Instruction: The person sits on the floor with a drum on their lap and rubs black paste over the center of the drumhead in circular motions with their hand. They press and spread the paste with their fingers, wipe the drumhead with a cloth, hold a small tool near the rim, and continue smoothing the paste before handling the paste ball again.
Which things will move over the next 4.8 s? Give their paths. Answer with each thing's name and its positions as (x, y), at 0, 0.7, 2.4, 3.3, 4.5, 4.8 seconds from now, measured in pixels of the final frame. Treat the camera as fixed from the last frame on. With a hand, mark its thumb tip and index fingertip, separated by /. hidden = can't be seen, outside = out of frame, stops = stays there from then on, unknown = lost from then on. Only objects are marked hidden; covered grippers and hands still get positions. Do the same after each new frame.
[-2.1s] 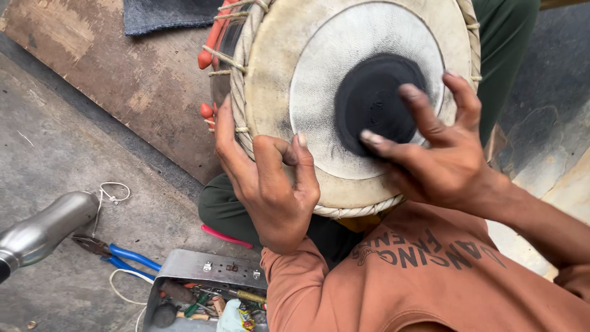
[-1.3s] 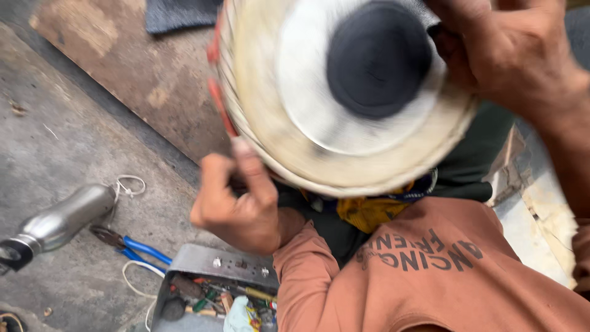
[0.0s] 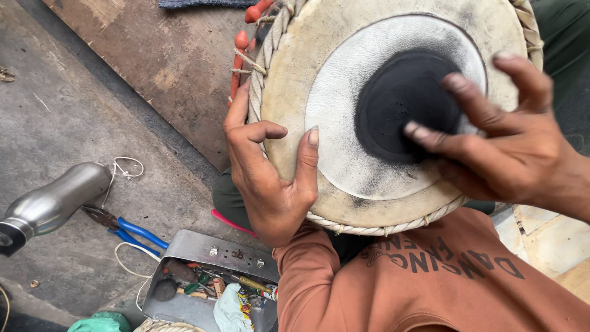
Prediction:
laced drum with black center patch: (398, 106) (403, 106) hidden (404, 120) stops
left hand: (312, 131)/(276, 135) (313, 132)/(287, 141) (282, 153)/(246, 150) (327, 128)/(289, 113) (330, 125)/(303, 135) (331, 124)/(304, 136)

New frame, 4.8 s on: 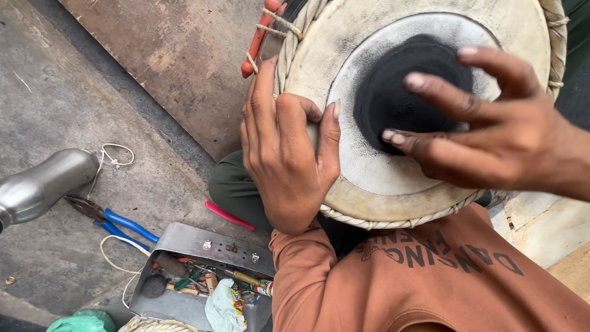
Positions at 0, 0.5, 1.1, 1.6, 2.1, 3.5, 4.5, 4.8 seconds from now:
laced drum with black center patch: (415, 100) (414, 100) (417, 98) (417, 99) (415, 101) (406, 92) (429, 97) (428, 97)
left hand: (335, 104)/(307, 116) (338, 102)/(307, 114) (338, 100)/(309, 115) (336, 101)/(308, 114) (335, 104)/(307, 111) (299, 112)/(266, 114) (348, 103)/(312, 78) (347, 101)/(313, 82)
right hand: (429, 148)/(404, 138) (451, 125)/(430, 102) (441, 115)/(435, 86) (427, 138)/(404, 119) (430, 141)/(406, 128) (501, 105)/(502, 75) (437, 138)/(416, 115) (442, 128)/(422, 103)

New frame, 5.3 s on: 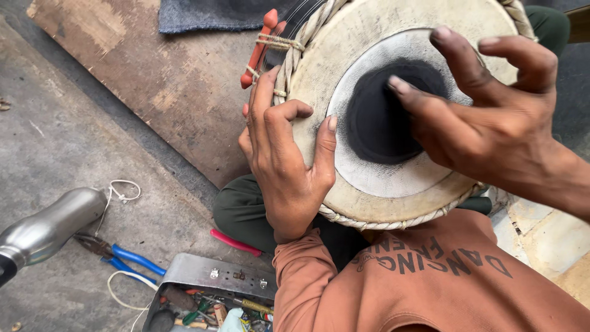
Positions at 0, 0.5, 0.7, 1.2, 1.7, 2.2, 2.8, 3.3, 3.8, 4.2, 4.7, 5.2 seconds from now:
left hand: (332, 120)/(304, 112) (330, 120)/(304, 119) (329, 122)/(301, 118) (281, 129)/(209, 114) (327, 121)/(294, 105) (325, 121)/(307, 118) (323, 119)/(308, 115) (324, 119)/(312, 116) (325, 118)/(311, 118) (327, 121)/(310, 121) (324, 122)/(308, 122) (329, 125)/(314, 126)
right hand: (423, 124)/(403, 102) (410, 149)/(387, 136) (427, 118)/(414, 89) (451, 120)/(432, 101) (420, 143)/(397, 132) (411, 155)/(398, 138) (422, 135)/(418, 118) (409, 131)/(390, 111) (410, 152)/(385, 140) (430, 127)/(422, 101) (404, 137)/(386, 116) (409, 153)/(400, 140)

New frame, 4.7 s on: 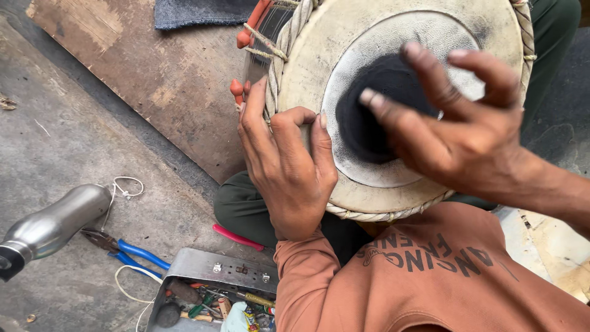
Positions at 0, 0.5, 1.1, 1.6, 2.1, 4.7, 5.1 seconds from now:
laced drum with black center patch: (395, 103) (390, 106) (387, 106) (407, 188) (345, 122) (309, 105) (352, 136)
left hand: (319, 114)/(303, 114) (324, 117)/(309, 118) (323, 118)/(308, 121) (308, 108)/(286, 98) (204, 114)/(165, 74) (340, 150)/(348, 121) (325, 229)/(316, 211)
right hand: (402, 128)/(383, 106) (408, 144)/(398, 130) (449, 130)/(449, 102) (437, 184)/(442, 119) (375, 218)/(364, 188) unknown

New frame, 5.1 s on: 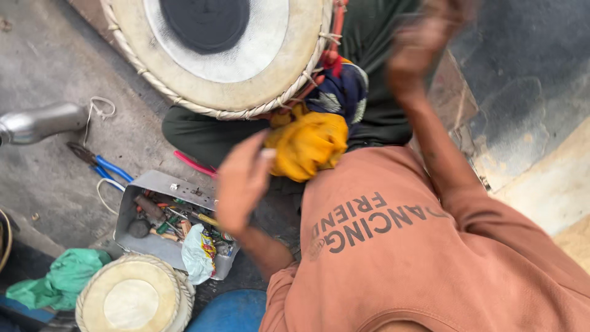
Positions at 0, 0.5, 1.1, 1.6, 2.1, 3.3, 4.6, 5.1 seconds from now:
thin flexible metal scraper blade: hidden hidden (393, 37) outside outside (267, 25) (257, 14) outside
left hand: (263, 153)/(258, 138) (194, 132)/(186, 128) (310, 121)/(290, 106) (190, 62)/(178, 32) (206, 63)/(190, 22) (244, 103)/(234, 71) (232, 102)/(220, 68) (203, 56)/(192, 11)
right hand: (402, 30)/(429, 6) (411, 86)/(437, 65) (450, 39)/(435, 31) outside outside (320, 4)/outside outside outside

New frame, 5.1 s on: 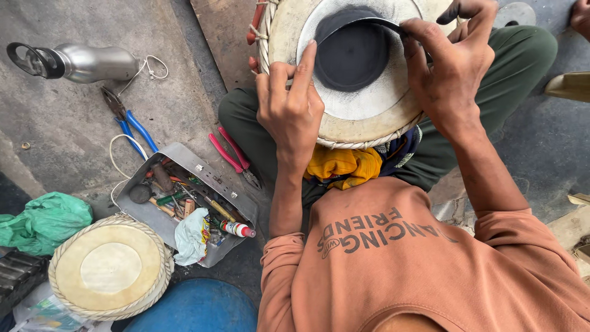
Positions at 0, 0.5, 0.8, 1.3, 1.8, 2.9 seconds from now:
thin flexible metal scraper blade: (360, 19) (363, 66) (346, 11) (383, 69) (402, 78) (366, 74)
left hand: (297, 78)/(315, 46) (301, 112)/(317, 87) (289, 67)/(300, 42) (323, 132)/(326, 117) (372, 170)/(390, 164) (366, 145)/(376, 140)
right hand: (417, 55)/(412, 39) (411, 69)/(409, 58) (406, 47)/(402, 37) (424, 61)/(428, 57) (369, 123)/(395, 134) (378, 117)/(415, 109)

